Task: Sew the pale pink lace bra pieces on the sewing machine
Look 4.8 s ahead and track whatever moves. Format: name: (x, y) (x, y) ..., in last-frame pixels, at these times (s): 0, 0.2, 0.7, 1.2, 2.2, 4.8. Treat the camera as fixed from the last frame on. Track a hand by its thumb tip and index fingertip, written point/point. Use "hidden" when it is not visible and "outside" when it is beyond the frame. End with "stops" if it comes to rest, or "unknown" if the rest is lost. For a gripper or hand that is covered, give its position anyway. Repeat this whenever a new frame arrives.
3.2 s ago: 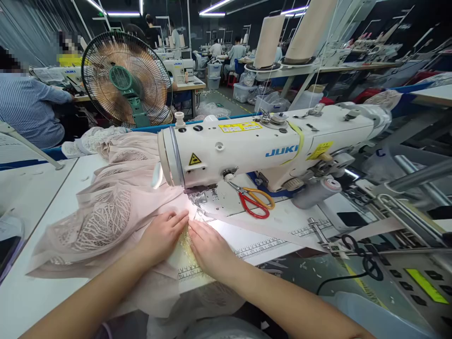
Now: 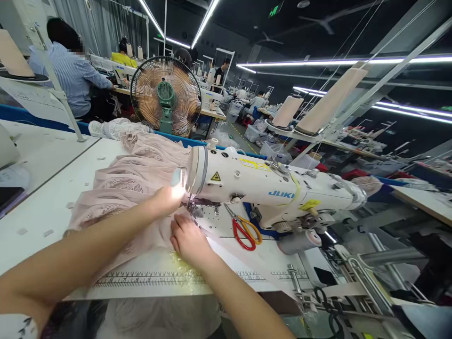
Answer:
pale pink lace bra: (131, 212) (126, 213) (121, 217) (123, 215) (127, 205) (125, 197)
left hand: (183, 204)/(184, 204) (179, 225)/(185, 220) (182, 223)/(185, 214) (182, 222)/(184, 212) (179, 230)/(189, 229) (128, 221)/(136, 210)
right hand: (172, 238)/(170, 223) (174, 239)/(171, 226) (191, 253)/(186, 240) (190, 252)/(187, 238) (185, 245)/(184, 228) unknown

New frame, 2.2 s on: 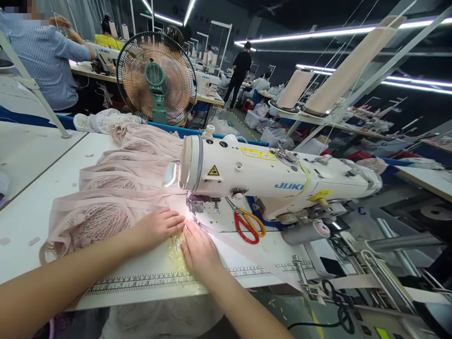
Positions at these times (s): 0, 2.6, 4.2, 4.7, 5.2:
pale pink lace bra: (117, 207) (116, 197) (108, 199) (98, 207) (99, 204)
scissors with red and yellow handles: (245, 220) (245, 220) (236, 209) (241, 215) (247, 222)
left hand: (176, 229)/(187, 228) (121, 223)/(130, 211) (155, 208)/(164, 203) (152, 212)/(153, 211) (152, 211)/(155, 209)

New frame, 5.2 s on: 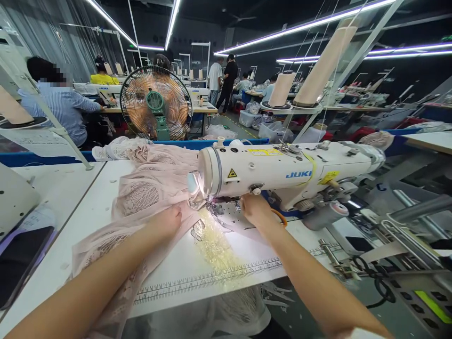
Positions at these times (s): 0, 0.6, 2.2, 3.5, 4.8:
left hand: (180, 220)/(181, 218) (189, 217)/(186, 216) (183, 232)/(187, 212) stops
right hand: (242, 209)/(240, 208) (194, 213)/(190, 212) unknown

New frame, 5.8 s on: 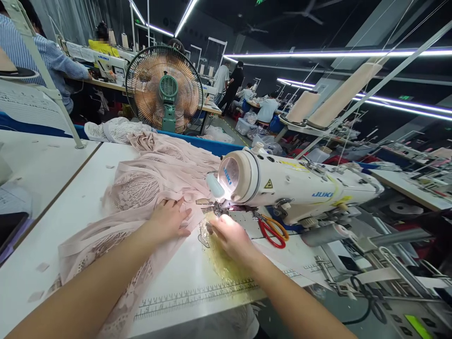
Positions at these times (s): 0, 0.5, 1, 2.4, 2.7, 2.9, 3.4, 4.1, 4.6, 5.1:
pale pink lace bra: (129, 221) (133, 221) (130, 221) (133, 220) (136, 220) (138, 216) (139, 219) (139, 218) (136, 221) (134, 223)
left hand: (189, 233)/(190, 210) (185, 218)/(187, 223) (187, 227)/(190, 221) (198, 221)/(188, 229) unknown
right hand: (216, 229)/(210, 225) (250, 225)/(246, 229) (189, 214)/(191, 209) (199, 214)/(201, 208) (200, 213)/(201, 208) (206, 209)/(202, 208) (205, 212)/(203, 216) (204, 210)/(201, 210) (202, 211)/(200, 213) (207, 211)/(202, 204)

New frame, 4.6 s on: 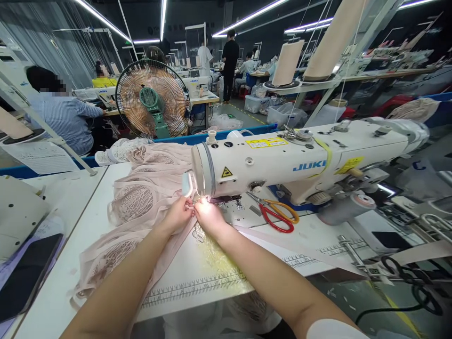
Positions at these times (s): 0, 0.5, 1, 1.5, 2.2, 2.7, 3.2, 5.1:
scissors with red and yellow handles: (274, 212) (274, 212) (274, 212) (274, 212) (274, 212) (287, 227) (216, 230) (193, 216)
right hand: (195, 209)/(196, 211) (200, 208)/(196, 202) (195, 210)/(194, 212) (195, 204)/(186, 206) (241, 220)/(239, 225) (290, 233)/(288, 232) (214, 238)/(226, 234) (193, 222)/(195, 219)

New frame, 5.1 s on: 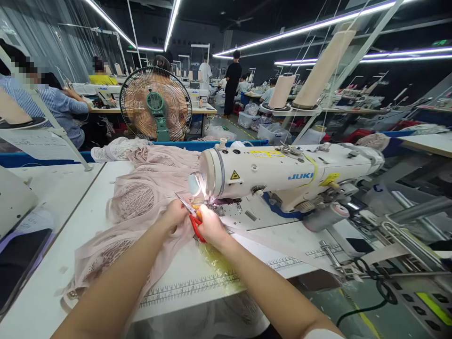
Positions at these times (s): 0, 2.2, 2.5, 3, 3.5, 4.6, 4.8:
scissors with red and yellow handles: (194, 217) (273, 223) stops
pale pink elastic strip: (265, 241) (257, 241) (261, 243) (249, 242) (250, 242) (256, 242) (254, 240)
right hand: (193, 222)/(196, 219) (255, 241)/(254, 246) (267, 248)/(268, 253) (256, 246)/(258, 252) (259, 246)/(261, 253) (268, 248)/(272, 256) (268, 248)/(271, 255)

